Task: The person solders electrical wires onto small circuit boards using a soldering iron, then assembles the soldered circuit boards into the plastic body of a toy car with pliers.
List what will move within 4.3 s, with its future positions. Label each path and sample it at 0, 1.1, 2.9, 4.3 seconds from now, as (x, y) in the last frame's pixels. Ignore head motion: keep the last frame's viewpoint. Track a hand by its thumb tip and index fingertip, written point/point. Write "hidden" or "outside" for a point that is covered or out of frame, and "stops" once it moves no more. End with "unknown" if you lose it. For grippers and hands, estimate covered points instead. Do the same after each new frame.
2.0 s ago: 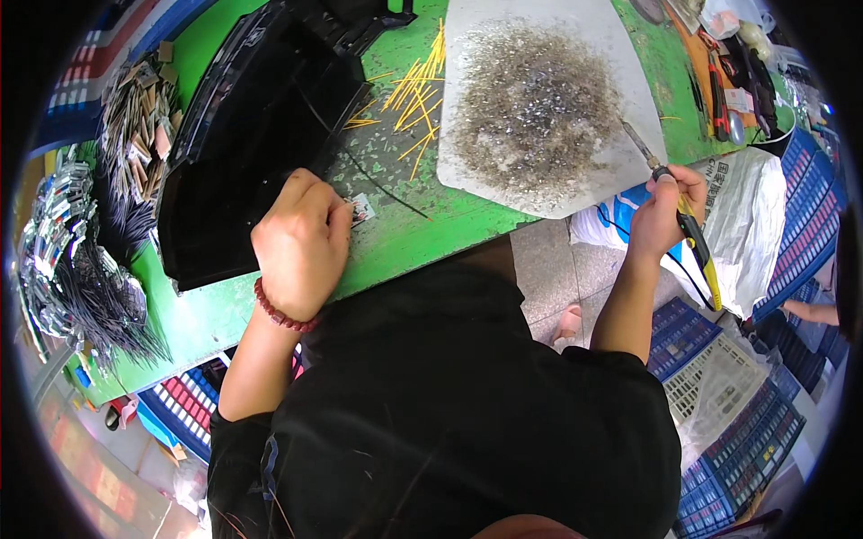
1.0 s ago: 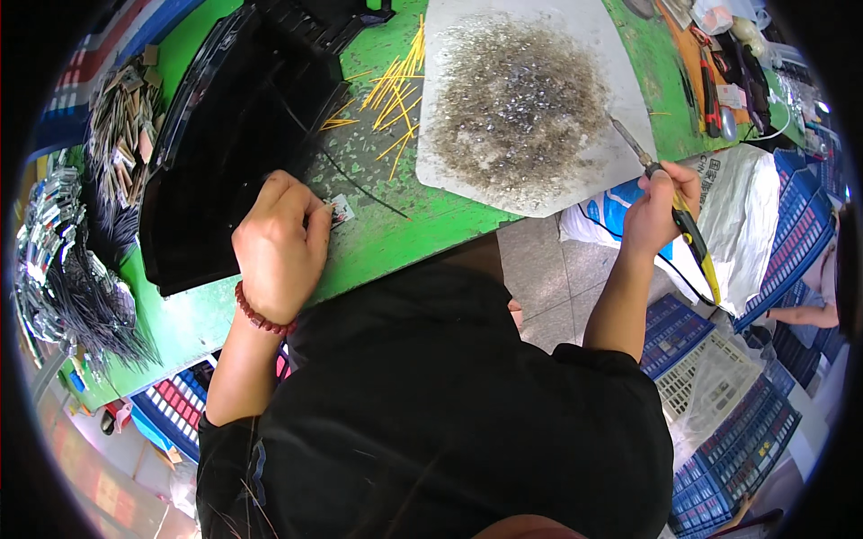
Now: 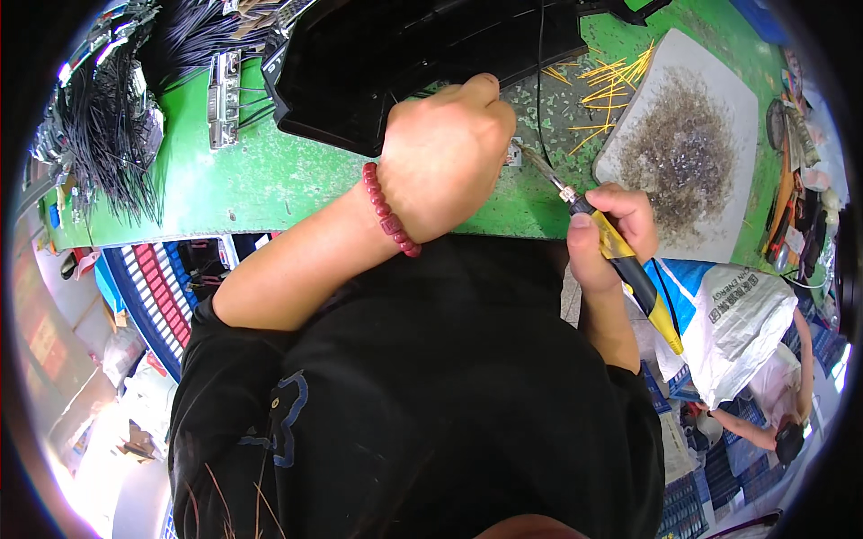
right hand: (568, 214)/(592, 197) (574, 222)/(599, 206) (573, 220)/(594, 204) (582, 219)/(609, 204)

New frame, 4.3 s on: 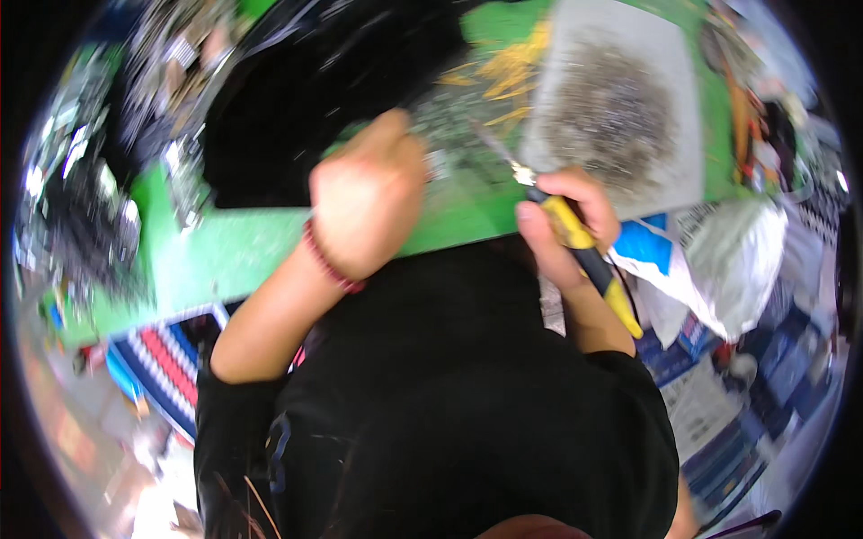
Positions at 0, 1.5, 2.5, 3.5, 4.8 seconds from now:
yellow and black soldering iron: (570, 229) (720, 224) (574, 213) (586, 215) (463, 125)
small circuit board: (436, 166) (436, 166) (436, 166) (436, 166) (422, 153)
right hand: (518, 208)/(537, 185) (709, 188)/(710, 198) (515, 189)/(536, 179) (541, 190)/(555, 172) (423, 108)/(424, 70)

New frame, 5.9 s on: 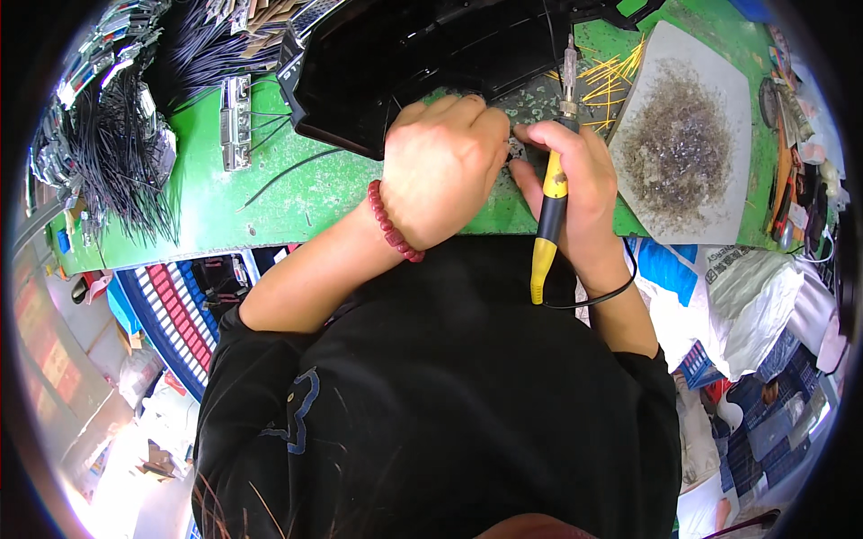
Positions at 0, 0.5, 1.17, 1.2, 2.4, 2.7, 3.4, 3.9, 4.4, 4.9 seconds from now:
yellow and black soldering iron: (556, 182) (607, 195) (628, 235) (628, 235) (636, 237) (632, 225) (625, 231) (627, 228) (581, 200) (586, 118)
right hand: (520, 164)/(527, 130) (566, 154)/(584, 113) (589, 206)/(600, 191) (588, 206)/(600, 190) (611, 212)/(619, 195) (614, 213)/(637, 187) (603, 226)/(628, 199) (601, 221)/(625, 182) (536, 167)/(559, 144) (555, 96)/(574, 61)

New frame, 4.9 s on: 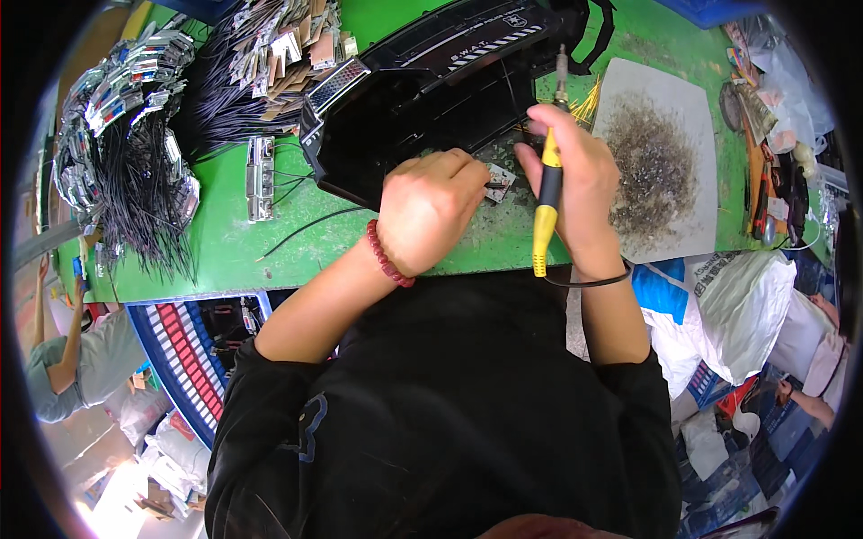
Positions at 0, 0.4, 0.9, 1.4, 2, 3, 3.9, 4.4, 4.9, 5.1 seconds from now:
yellow and black soldering iron: (552, 162) (592, 210) (586, 246) (605, 241) (609, 235) (591, 236) (596, 264) stops
thin black wire: (516, 108) (540, 126) (484, 136) (480, 136) (471, 139) (440, 131) (447, 120) stops
left hand: (476, 191)/(479, 179) (475, 189)/(479, 179) (517, 216)/(526, 199) (522, 216)/(517, 211) (524, 231)/(519, 224) (493, 202)/(493, 197) (488, 186)/(490, 181) stops
right hand: (526, 146)/(536, 114) (556, 183)/(571, 155) (538, 229)/(555, 207) (541, 228)/(592, 190) (549, 241)/(588, 185) (551, 219)/(567, 186) (563, 248)/(578, 234) (580, 248)/(591, 234) (570, 248)/(584, 234) (569, 247)/(582, 234)

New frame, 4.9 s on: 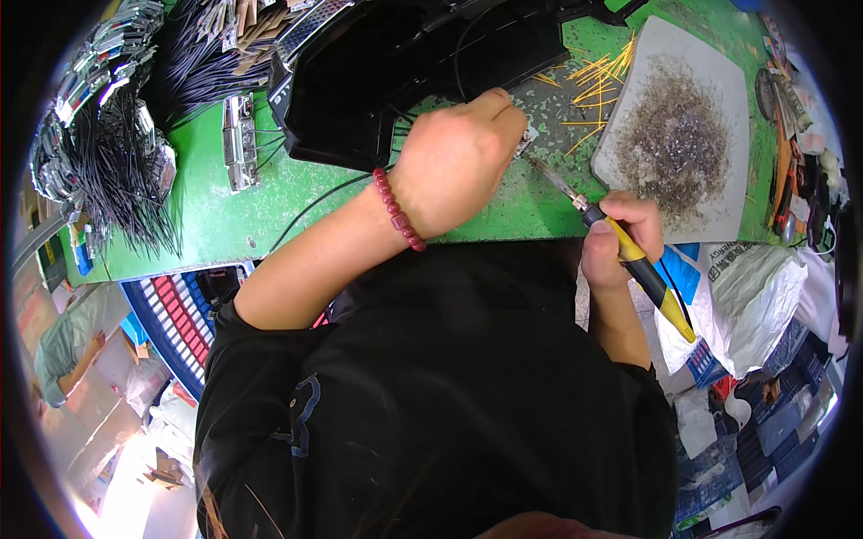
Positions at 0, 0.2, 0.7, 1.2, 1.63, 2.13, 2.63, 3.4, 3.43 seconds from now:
yellow and black soldering iron: (626, 247) (626, 246) (626, 247) (633, 248) (618, 225) (564, 169) (711, 192) (766, 205) (765, 201)
black plastic toy car body: (418, 57) (418, 57) (418, 57) (418, 57) (418, 57) (446, 29) outside (552, 21) (549, 22)
small circuit board: (527, 136) (527, 136) (527, 136) (527, 136) (529, 138) (555, 126) (645, 90) (760, 132) (760, 132)
chrome toy light bar with wires: (240, 143) (240, 143) (240, 143) (240, 143) (240, 143) (240, 143) (279, 148) outside hidden
thin black wire: (456, 65) (457, 64) (461, 64) (460, 63) (460, 61) (423, 52) (526, 39) (683, 62) (680, 45)
right hand: (593, 221)/(608, 206) (592, 220)/(606, 206) (590, 218)/(604, 203) (603, 225)/(614, 210) (586, 209)/(615, 162) (539, 151)/(522, 141) (601, 97)/(699, 83) (739, 128)/(786, 132) (740, 130)/(788, 140)

